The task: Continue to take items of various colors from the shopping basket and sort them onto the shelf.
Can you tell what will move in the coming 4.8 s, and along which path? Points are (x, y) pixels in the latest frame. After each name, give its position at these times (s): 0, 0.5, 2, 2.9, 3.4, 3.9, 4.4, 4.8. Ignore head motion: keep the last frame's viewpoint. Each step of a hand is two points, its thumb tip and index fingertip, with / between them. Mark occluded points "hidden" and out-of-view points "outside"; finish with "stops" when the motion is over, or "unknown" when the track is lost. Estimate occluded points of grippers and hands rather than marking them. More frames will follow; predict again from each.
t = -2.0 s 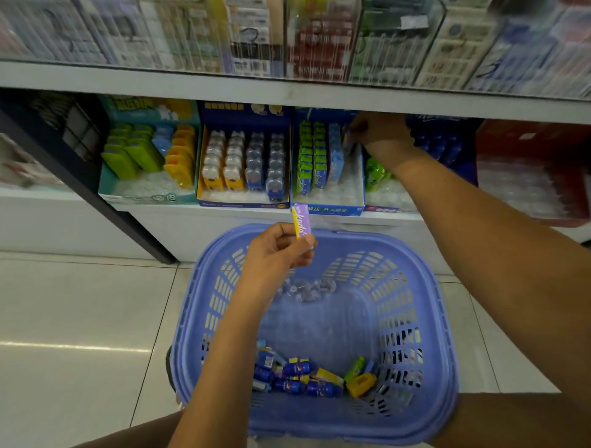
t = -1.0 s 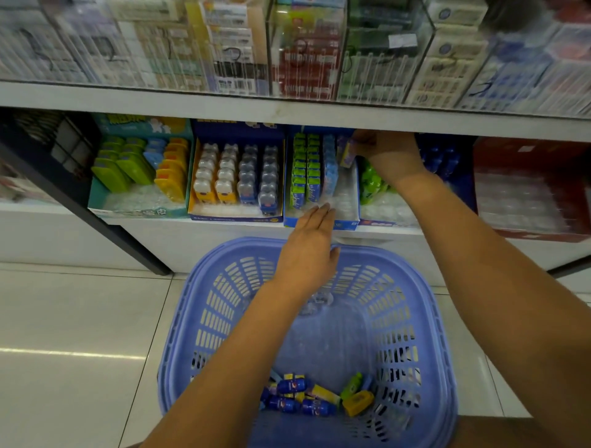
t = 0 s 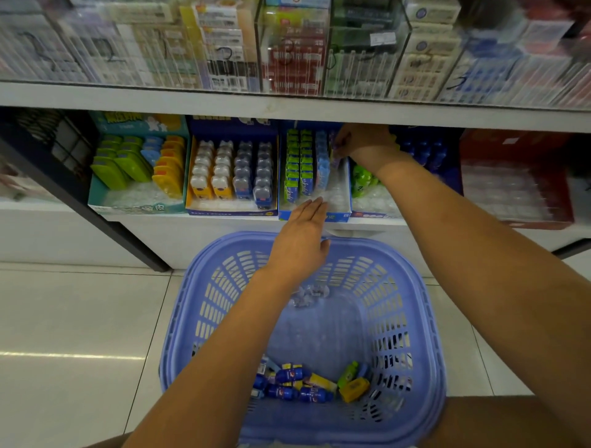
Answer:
green mini bottle: (348, 374) (348, 374) (353, 241) (384, 178) (380, 182) stops
blue mini bottle: (290, 374) (290, 374) (319, 247) (362, 233) (362, 224) (392, 205) (437, 171) (434, 167)
left hand: (328, 233)/(325, 194) (292, 354)/(298, 349) (349, 254)/(337, 249) (348, 220)/(370, 229) (355, 221)/(367, 214) (394, 215)/(389, 196) (393, 226)/(386, 199) (384, 238)/(382, 201)
right hand: (336, 157)/(336, 147) (333, 335)/(347, 337) (372, 241)/(359, 224) (385, 179)/(385, 161) (380, 181)/(383, 165) (398, 197)/(397, 189) (442, 160)/(443, 150) (437, 158)/(438, 147)

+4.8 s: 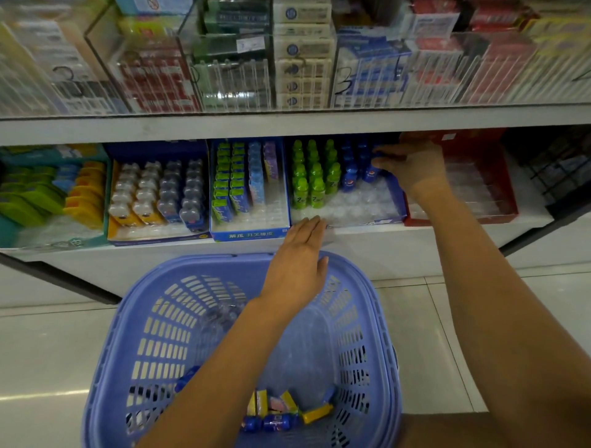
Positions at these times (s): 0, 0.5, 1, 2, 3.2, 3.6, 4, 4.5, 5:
purple and yellow pack: hidden hidden (259, 404) (283, 349) (329, 160) (273, 170) (272, 173) (264, 175) hidden
purple and yellow pack: hidden hidden (248, 404) (258, 361) (244, 275) (234, 265) (233, 258) (233, 243) (276, 175)
left hand: (326, 251)/(322, 211) (329, 252)/(321, 213) (242, 378)/(249, 372) (260, 364)/(250, 358) (241, 260)/(263, 265) (241, 267)/(247, 259) (235, 263)/(240, 251) (236, 253)/(231, 238) (272, 253)/(259, 216)
right hand: (374, 161)/(376, 149) (365, 172)/(369, 159) (293, 372)/(284, 360) (288, 340)/(288, 342) (345, 154)/(348, 142) (277, 166)/(274, 162) (271, 163)/(266, 156) (254, 178)/(263, 175) (279, 169)/(280, 160)

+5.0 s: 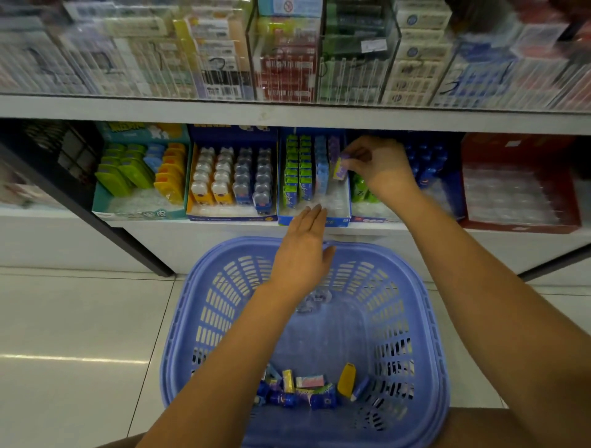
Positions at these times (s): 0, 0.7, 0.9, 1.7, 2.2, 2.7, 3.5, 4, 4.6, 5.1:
pink and blue pack: (310, 381) (310, 381) (310, 381) (320, 315) (362, 208) (326, 184) (322, 189) stops
purple and yellow pack: (288, 381) (288, 381) (288, 381) (295, 351) (287, 256) (281, 245) (299, 222) (337, 181) stops
blue mini bottle: (284, 400) (284, 400) (284, 400) (284, 400) (284, 400) (284, 400) (284, 400) (284, 400) (284, 400) (292, 385)
left hand: (334, 240)/(323, 204) (301, 279)/(304, 276) (278, 357)/(283, 346) (299, 361)/(290, 355) (289, 245)/(298, 255) (276, 238)/(298, 239) (310, 227)/(297, 211) (321, 243)/(315, 205) (255, 368)/(259, 360) (252, 362)/(252, 356)
right hand: (345, 162)/(346, 154) (318, 240)/(327, 234) (316, 346)/(319, 344) (320, 309)/(319, 310) (366, 190)/(348, 198) (333, 181)/(328, 169) (305, 214)/(306, 204) (337, 176)/(339, 170) (297, 369)/(300, 365) (303, 392)/(309, 386)

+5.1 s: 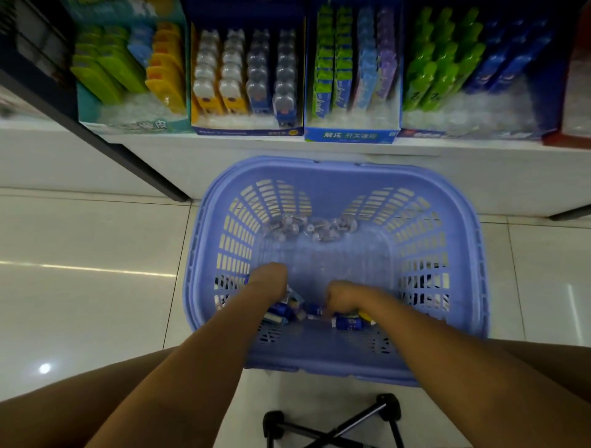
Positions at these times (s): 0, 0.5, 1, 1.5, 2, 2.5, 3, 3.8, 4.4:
blue mini bottle: (314, 310) (349, 273) (359, 238) (385, 131) (565, 74) (555, 58) (549, 66) hidden hidden
blue mini bottle: (282, 310) (282, 310) (284, 310) (300, 240) (362, 186) (379, 195) (429, 178) (470, 88) (530, 56)
left hand: (274, 288)/(274, 282) (273, 298)/(275, 289) (276, 303)/(270, 296) (305, 239)/(298, 237) (365, 156)/(384, 174) (369, 176)/(403, 186) (417, 184)/(432, 180) (447, 106)/(455, 83) (512, 97)/(496, 57)
right hand: (325, 316)/(330, 311) (354, 276)/(343, 266) (362, 232)/(355, 226) (385, 126)/(396, 107) (549, 78)/(565, 53) (538, 67)/(548, 31) (535, 82)/(543, 34) (487, 92)/(472, 64) (547, 44)/(542, 27)

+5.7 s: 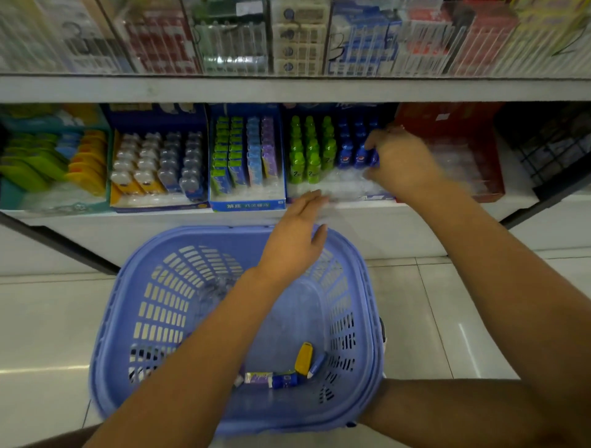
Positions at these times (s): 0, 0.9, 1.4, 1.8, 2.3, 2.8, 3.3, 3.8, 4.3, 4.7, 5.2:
yellow flat case: (304, 358) (297, 363) (254, 283) (118, 186) (85, 189) (91, 192) (82, 191) stops
yellow correction tape with white cap: hidden (231, 337) (218, 281) (71, 228) (36, 243) (54, 241) (111, 244) (120, 182) (118, 195) stops
left hand: (324, 222)/(324, 193) (222, 335)/(232, 325) (218, 281)/(217, 286) (71, 215)/(87, 225) (29, 237)/(47, 237) (43, 244)/(58, 233) (96, 232)/(112, 236) (129, 218)/(117, 196) (126, 228)/(115, 202) (127, 245)/(137, 235) (209, 357)/(212, 347)
right hand: (368, 172)/(370, 147) (304, 365)/(308, 360) (249, 286)/(242, 268) (118, 187)/(112, 167) (85, 193)/(79, 175) (99, 185)/(80, 164) (109, 252)/(77, 215) (123, 180)/(130, 165) (110, 182)/(118, 179) (119, 183)/(124, 167) (271, 370)/(279, 365)

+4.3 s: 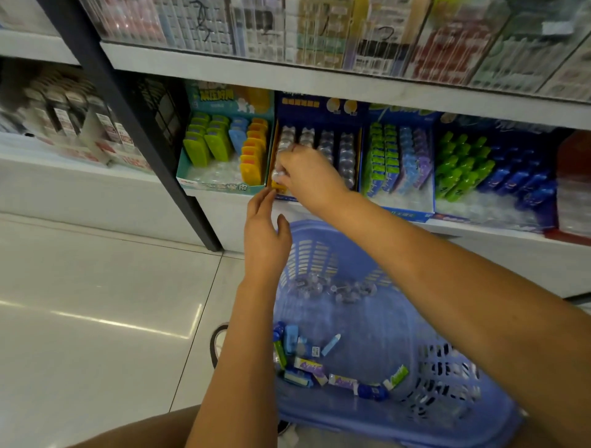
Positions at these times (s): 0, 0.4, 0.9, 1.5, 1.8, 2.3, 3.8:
blue correction tape with clear cap: (309, 349) (309, 349) (309, 349) (303, 317) (290, 271) (292, 233) (410, 213)
blue mini bottle: (278, 331) (278, 331) (278, 331) (278, 331) (278, 332) (313, 281) (515, 189)
left hand: (281, 213)/(273, 187) (281, 228)/(287, 221) (305, 348)/(305, 340) (301, 323)/(293, 318) (299, 272)/(289, 274) (306, 229)/(308, 239) (450, 220)/(427, 230)
right hand: (280, 168)/(282, 166) (288, 170)/(290, 156) (364, 377)/(368, 374) (323, 319)/(317, 316) (280, 339)/(274, 324) (317, 274)/(313, 272) (518, 193)/(524, 176)

